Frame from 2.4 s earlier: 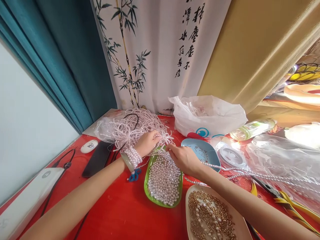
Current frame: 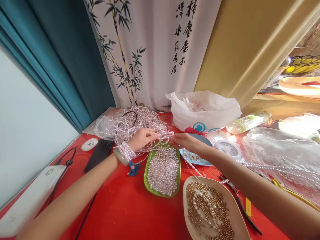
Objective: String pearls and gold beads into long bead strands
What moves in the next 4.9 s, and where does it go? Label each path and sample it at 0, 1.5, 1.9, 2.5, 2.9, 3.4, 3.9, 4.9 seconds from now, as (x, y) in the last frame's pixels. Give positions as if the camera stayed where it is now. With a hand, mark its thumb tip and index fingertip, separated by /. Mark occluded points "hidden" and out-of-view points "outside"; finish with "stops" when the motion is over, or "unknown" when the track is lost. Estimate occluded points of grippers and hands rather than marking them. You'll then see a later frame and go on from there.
long pearl strand: (195, 170) (232, 173) (228, 173) (203, 176) (202, 174) (202, 174) (198, 174) (196, 174)
yellow-handled long-nose pliers: (280, 185) (291, 197) (257, 183) (188, 155) (179, 150) (171, 147) (164, 145) (161, 143)
left hand: (159, 137)/(161, 136) (166, 141)/(168, 140) (164, 144)/(167, 141) (161, 144)/(160, 143) (160, 144)/(159, 144) (157, 144)/(156, 144) (157, 147)/(157, 145) (155, 146)/(154, 144)
right hand: (173, 138)/(171, 145) (284, 204)/(287, 200) unknown

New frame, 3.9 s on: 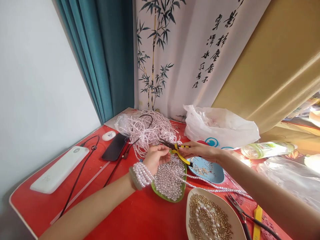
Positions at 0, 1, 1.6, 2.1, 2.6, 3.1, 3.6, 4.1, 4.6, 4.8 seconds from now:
long pearl strand: (205, 185) (203, 184) (203, 183) (220, 190) (260, 213) (276, 223) (299, 233) (306, 233) (295, 222) (301, 224)
yellow-handled long-nose pliers: (178, 149) (177, 147) (177, 148) (283, 164) outside hidden hidden hidden hidden hidden
left hand: (169, 151)/(169, 149) (167, 150)/(167, 147) (168, 148)/(165, 146) (172, 146)/(172, 145) (216, 160)/(209, 158) (278, 199)/(258, 180) outside/(298, 191) outside outside outside
right hand: (181, 150)/(175, 154) (176, 153)/(176, 156) (177, 151)/(175, 154) (269, 167)/(281, 178) outside (278, 206)/(268, 201) outside outside outside outside

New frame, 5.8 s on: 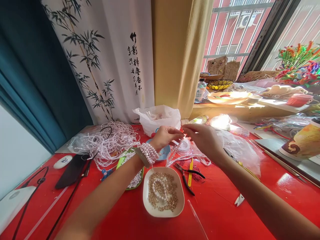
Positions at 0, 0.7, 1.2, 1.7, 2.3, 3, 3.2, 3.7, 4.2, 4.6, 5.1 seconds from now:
long pearl strand: (175, 156) (177, 159) (174, 157) (177, 155) (183, 156) (183, 160) (180, 162) (180, 161) (176, 163) stops
left hand: (185, 135)/(183, 136) (179, 128)/(176, 128) (182, 128)/(186, 131) (185, 137)/(187, 138) (187, 140)/(190, 141) (185, 140)/(186, 144) (186, 143)/(186, 147) (187, 144)/(186, 143) (183, 143)/(180, 141) (181, 146)/(182, 150) (179, 146)/(181, 147)
right hand: (185, 129)/(181, 129) (182, 133)/(179, 131) (180, 132)/(179, 133) (186, 129)/(184, 132) (188, 131)/(187, 134) (206, 130)/(203, 133) (202, 147)/(188, 142) (195, 146)/(193, 152) (185, 149)/(177, 140) (186, 151)/(182, 144) (191, 149)/(186, 152)

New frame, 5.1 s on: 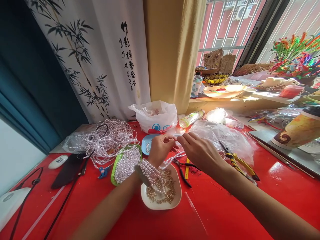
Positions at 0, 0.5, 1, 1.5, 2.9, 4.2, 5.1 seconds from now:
long pearl strand: (173, 158) (173, 158) (175, 158) (175, 160) (173, 160) (168, 162) (168, 165)
left hand: (175, 141)/(178, 141) (173, 137)/(173, 135) (174, 135)/(174, 133) (179, 136)/(176, 137) (178, 138)/(176, 139) (174, 141)/(172, 141) (173, 143)/(172, 143)
right hand: (187, 142)/(183, 145) (182, 142)/(181, 145) (182, 144)/(181, 146) (183, 145)/(184, 150) (182, 141)/(181, 139) (176, 144)/(173, 144) (177, 145)/(175, 145)

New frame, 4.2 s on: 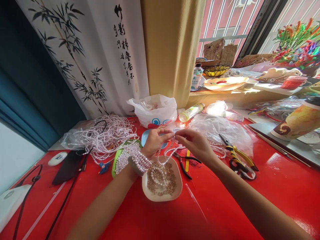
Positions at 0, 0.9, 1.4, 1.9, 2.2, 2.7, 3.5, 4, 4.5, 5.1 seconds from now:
left hand: (175, 135)/(173, 135) (174, 137)/(173, 137) (173, 137)/(173, 137) (173, 138)/(172, 140) (175, 139)/(171, 139) (168, 134)/(165, 135) (175, 135)/(176, 137) (177, 139)/(171, 142) (181, 138)/(180, 144) (182, 142)/(183, 151)
right hand: (177, 137)/(174, 138) (178, 138)/(176, 139) (177, 140)/(173, 138) (179, 140)/(177, 142) (180, 143)/(178, 142) (191, 135)/(184, 127) (177, 140)/(178, 140) (188, 140)/(182, 143) (186, 140)/(187, 147) (197, 132)/(205, 140)

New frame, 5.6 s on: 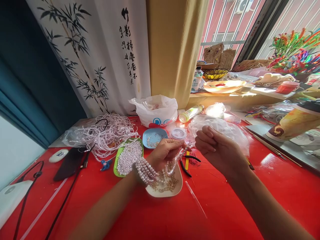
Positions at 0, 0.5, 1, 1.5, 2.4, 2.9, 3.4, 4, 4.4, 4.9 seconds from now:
long pearl strand: (176, 159) (175, 160) (181, 163) (181, 162) (184, 164) (184, 163) (183, 161) (184, 159) (182, 165) (181, 165)
left hand: (184, 140)/(187, 151) (193, 145)/(192, 148) (192, 147)/(191, 146) (187, 144)/(186, 146) (190, 141)/(192, 145) (190, 139)/(187, 144) (181, 138)/(180, 143) (189, 149)/(187, 150) (190, 150)/(187, 150) (185, 151)/(187, 149)
right hand: (208, 128)/(215, 138) (203, 128)/(209, 140) (209, 129)/(203, 135) (211, 135)/(211, 139) (199, 140)/(192, 140) (199, 143)/(193, 147) (201, 140)/(200, 150) (199, 139)/(195, 141) (189, 146)/(189, 151) (196, 140)/(195, 146)

